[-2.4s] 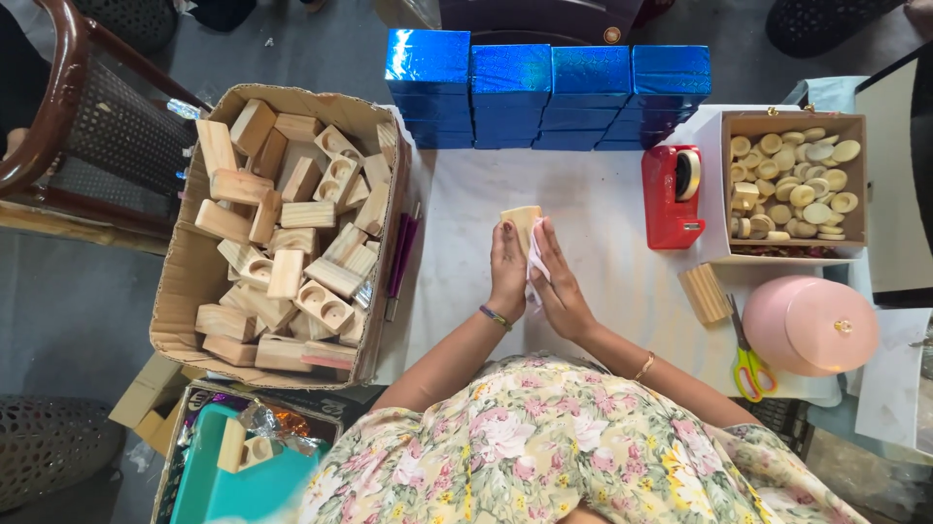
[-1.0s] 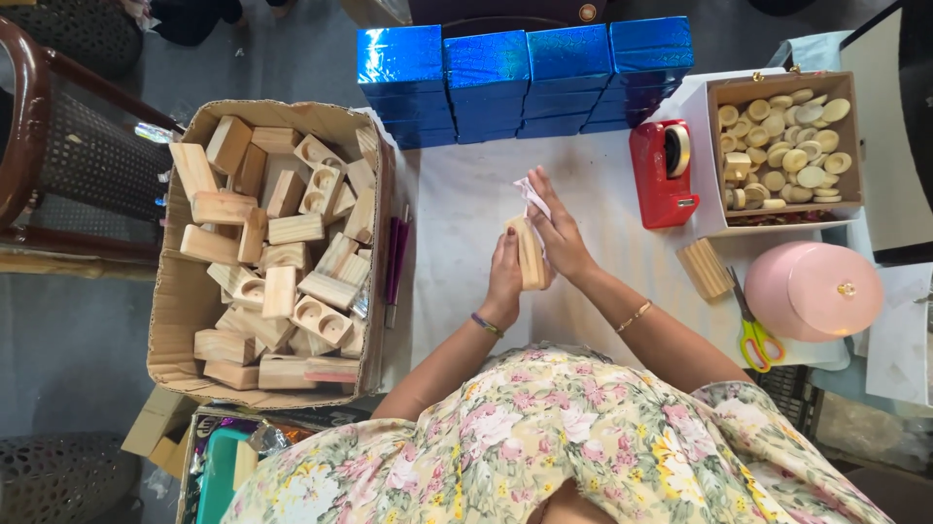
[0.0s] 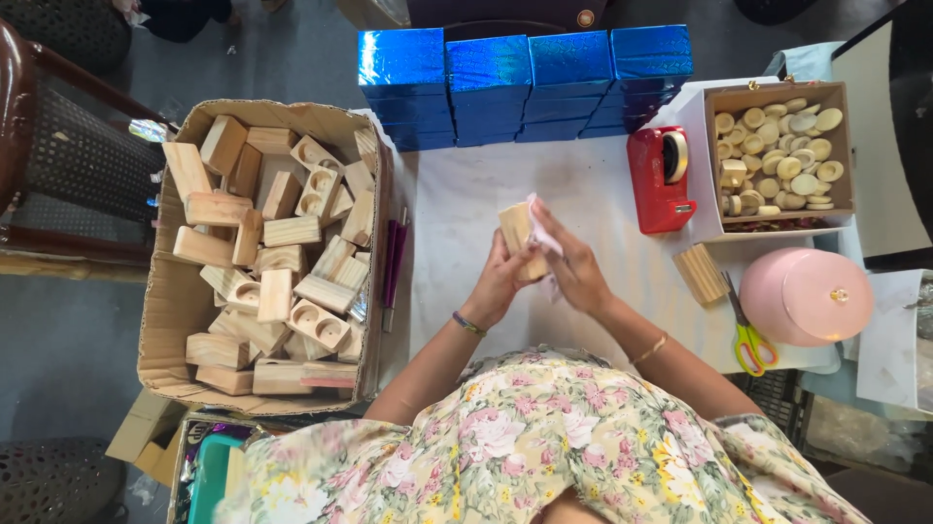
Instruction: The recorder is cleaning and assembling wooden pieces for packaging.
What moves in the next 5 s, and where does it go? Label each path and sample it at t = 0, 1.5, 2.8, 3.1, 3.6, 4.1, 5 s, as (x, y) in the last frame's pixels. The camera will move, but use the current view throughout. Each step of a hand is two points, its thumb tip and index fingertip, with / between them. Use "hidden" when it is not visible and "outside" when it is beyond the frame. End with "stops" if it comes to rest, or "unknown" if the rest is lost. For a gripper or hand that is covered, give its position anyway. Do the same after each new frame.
wooden block box with swivel lid: (520, 237) (527, 240) (546, 262) (540, 235) (534, 233) (539, 245) (508, 219)
pale pink cloth: (542, 233) (530, 193) (543, 208) (564, 195) (556, 251) (552, 166) (523, 222)
left hand: (529, 244)/(525, 224) (508, 230)/(535, 225) (537, 232)/(556, 236) (522, 218)/(541, 214) (507, 215)/(525, 189) (522, 227)/(539, 212) (504, 227)/(501, 196)
right hand: (544, 247)/(533, 210) (537, 201)/(530, 173) (539, 221)/(542, 210) (582, 213)/(557, 204) (569, 229)/(542, 221) (553, 205)/(554, 162) (529, 246)/(536, 200)

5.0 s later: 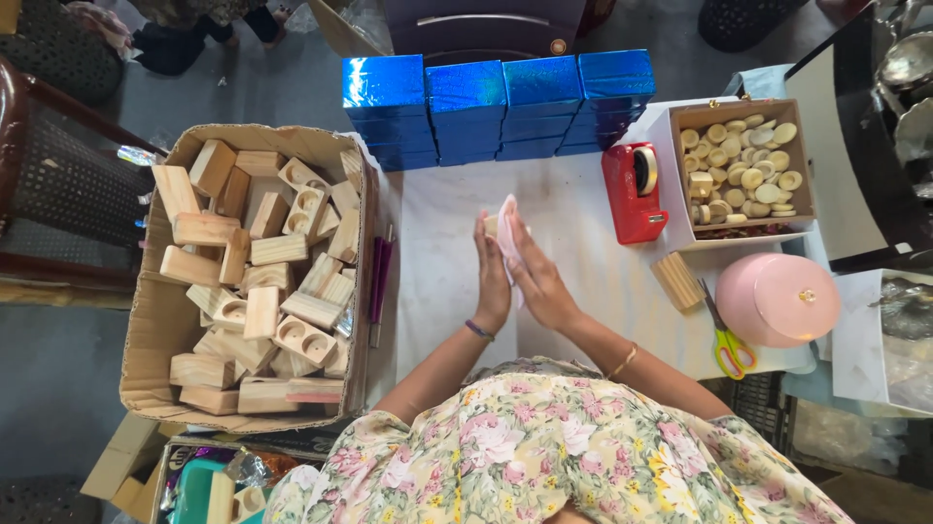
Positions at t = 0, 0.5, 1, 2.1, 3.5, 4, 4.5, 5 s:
wooden block box with swivel lid: (493, 233) (510, 227) (519, 234) (521, 240) (545, 262) (549, 271) (545, 275) (521, 251)
pale pink cloth: (507, 236) (526, 224) (532, 222) (559, 273) (542, 313) (556, 317) (557, 323) (549, 303)
left hand: (489, 241)/(486, 212) (519, 248)/(499, 203) (532, 260)/(508, 207) (526, 266)/(504, 202) (554, 282)/(533, 251) (555, 278)/(540, 254) (563, 292)/(540, 267) (547, 268)/(530, 250)
right hand: (514, 258)/(519, 214) (523, 250)/(533, 204) (528, 246)/(546, 203) (560, 236)/(541, 223) (537, 277)/(534, 263) (544, 268)/(539, 265) (543, 283)/(535, 279) (535, 275)/(528, 270)

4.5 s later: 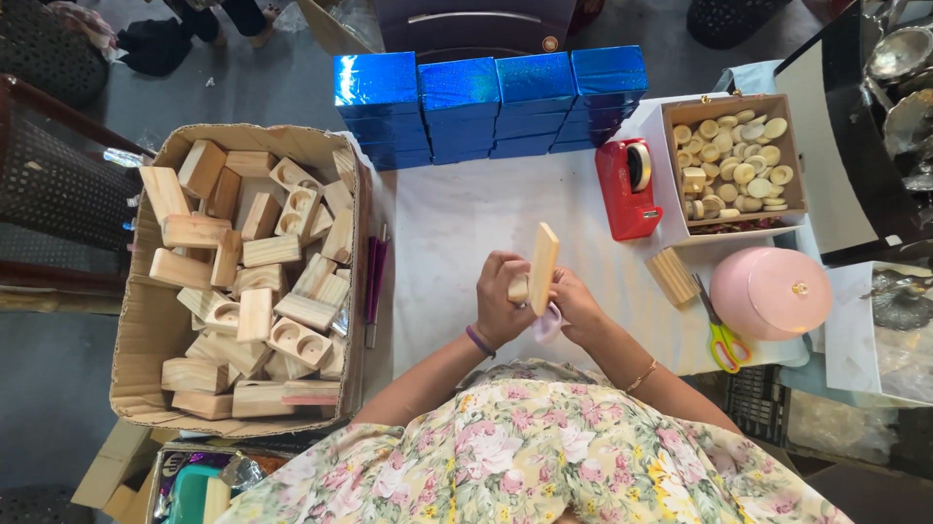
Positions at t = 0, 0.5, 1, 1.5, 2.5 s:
wooden block box with swivel lid: (534, 277) (509, 253) (530, 263) (497, 247) (501, 243)
pale pink cloth: (547, 325) (538, 305) (538, 322) (512, 296) (510, 300)
left hand: (551, 293)/(528, 269) (535, 270)/(518, 253) (541, 274)/(518, 249) (506, 247)/(504, 257) (517, 263)/(505, 244)
right hand: (531, 285)/(523, 282) (524, 277)/(516, 272) (522, 298)/(515, 284) (512, 310)/(510, 304) (521, 295)/(508, 276)

